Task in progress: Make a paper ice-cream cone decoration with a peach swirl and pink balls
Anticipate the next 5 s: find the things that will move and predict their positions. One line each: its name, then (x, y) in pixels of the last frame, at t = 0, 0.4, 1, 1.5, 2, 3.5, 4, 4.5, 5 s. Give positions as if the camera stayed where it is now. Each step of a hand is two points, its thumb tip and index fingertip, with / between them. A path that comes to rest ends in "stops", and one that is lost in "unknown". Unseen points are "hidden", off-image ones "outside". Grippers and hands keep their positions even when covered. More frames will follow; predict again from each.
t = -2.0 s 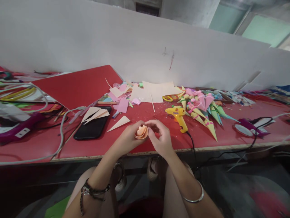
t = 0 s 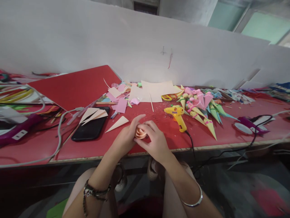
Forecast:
peach paper swirl: (140, 133) (141, 133) (146, 127) (147, 129) (146, 130) (150, 124) stops
peach paper cone: (119, 123) (119, 123) (119, 123) (119, 123) (119, 123) (122, 122) (127, 121) (130, 122) (140, 126)
left hand: (136, 135)/(144, 117) (135, 137)/(145, 120) (141, 133)/(145, 121) (142, 123)/(143, 126) (142, 125)/(142, 123) (124, 123)/(121, 124) (123, 125)/(125, 123) (136, 123)/(132, 126) (140, 129)/(137, 131)
right hand: (135, 138)/(135, 129) (137, 138)/(136, 131) (143, 132)/(143, 125) (142, 133)/(143, 126) (140, 136)/(141, 126) (150, 125)/(149, 120) (159, 126)/(153, 121) (157, 124)/(152, 120) (156, 123)/(156, 124)

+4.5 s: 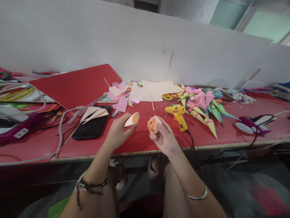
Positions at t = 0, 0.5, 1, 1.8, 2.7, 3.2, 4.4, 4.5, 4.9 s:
peach paper cone: (131, 121) (140, 125) (141, 126) (140, 129) (140, 128) (141, 126) stops
left hand: (137, 122)/(133, 125) (140, 128)/(137, 130) (140, 128)/(138, 129) (142, 134)/(139, 133) (141, 132)/(139, 130) (141, 131)/(139, 128) (142, 131)/(141, 127) (142, 130)/(141, 127) (144, 131)/(144, 123)
right hand: (158, 123)/(153, 119) (157, 121)/(157, 123) (158, 120)/(157, 124) (148, 127)/(150, 124) (146, 128)/(146, 124) (148, 125)/(151, 122) (149, 126)/(152, 119) (149, 125)/(151, 119) (149, 126)/(149, 124)

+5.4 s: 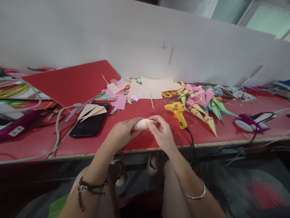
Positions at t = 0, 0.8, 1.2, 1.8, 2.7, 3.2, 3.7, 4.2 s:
peach paper swirl: (151, 123) (152, 123) (149, 123) (151, 123) (150, 122) (147, 124) (140, 116) (133, 109)
peach paper cone: (141, 125) (142, 125) (139, 125) (140, 126) (140, 126) (139, 126) (134, 123) (130, 119)
left hand: (143, 130)/(144, 122) (143, 129)/(142, 123) (141, 130)/(141, 125) (145, 140)/(142, 112) (147, 135)/(146, 126) (146, 135)/(143, 115) (146, 127)/(145, 117) (143, 120)/(143, 113)
right hand: (148, 122)/(148, 122) (148, 124)/(147, 120) (148, 128)/(144, 114) (148, 127)/(145, 119) (149, 127)/(145, 117) (148, 128)/(140, 118) (159, 123)/(161, 126) (161, 125)/(165, 130)

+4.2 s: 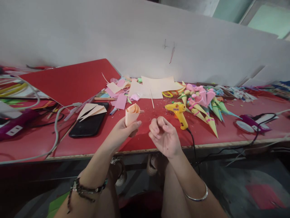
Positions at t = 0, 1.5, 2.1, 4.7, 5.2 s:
peach paper swirl: (134, 109) (144, 125) (151, 113) (147, 135) (144, 142)
peach paper cone: (130, 119) (144, 136) (148, 123) (146, 140) (144, 148)
left hand: (143, 121)/(143, 113) (154, 150)/(145, 148) (155, 129)/(148, 139) unknown
right hand: (162, 126)/(166, 130) (149, 135)/(136, 135) (153, 125)/(160, 111) (142, 144)/(149, 129) (141, 160)/(134, 141)

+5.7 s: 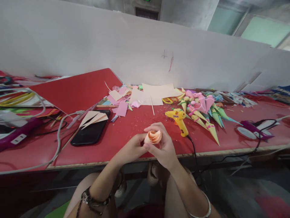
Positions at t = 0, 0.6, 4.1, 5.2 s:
peach paper swirl: (155, 136) (161, 131) (154, 110) (139, 119)
peach paper cone: (149, 140) (152, 137) (151, 118) (140, 128)
left hand: (155, 146)/(153, 150) (155, 143)/(155, 145) (152, 115)/(150, 117) (147, 131)/(145, 134)
right hand: (144, 143)/(145, 133) (150, 134)/(148, 133) unknown

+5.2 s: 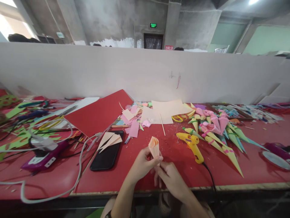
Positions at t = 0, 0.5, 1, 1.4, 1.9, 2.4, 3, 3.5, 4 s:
peach paper swirl: (154, 142) (154, 138) (154, 137) (147, 135) (147, 133) (148, 132) (145, 135) (145, 150) (158, 162)
peach paper cone: (155, 152) (155, 149) (156, 149) (151, 145) (151, 144) (151, 144) (148, 146) (147, 157) (158, 168)
left hand: (163, 158)/(160, 160) (163, 159)/(160, 162) (162, 159)/(160, 162) (160, 154)/(158, 158) (160, 153)/(156, 159) (161, 153)/(157, 158) (159, 150)/(157, 155) (157, 156)/(152, 157) (169, 168)/(163, 169)
right hand: (153, 165)/(149, 176) (155, 163)/(149, 177) (156, 163)/(149, 175) (156, 162)/(154, 170) (157, 161)/(150, 170) (157, 161)/(151, 172) (154, 164)/(150, 176) (152, 168)/(151, 179) (154, 170)/(147, 167)

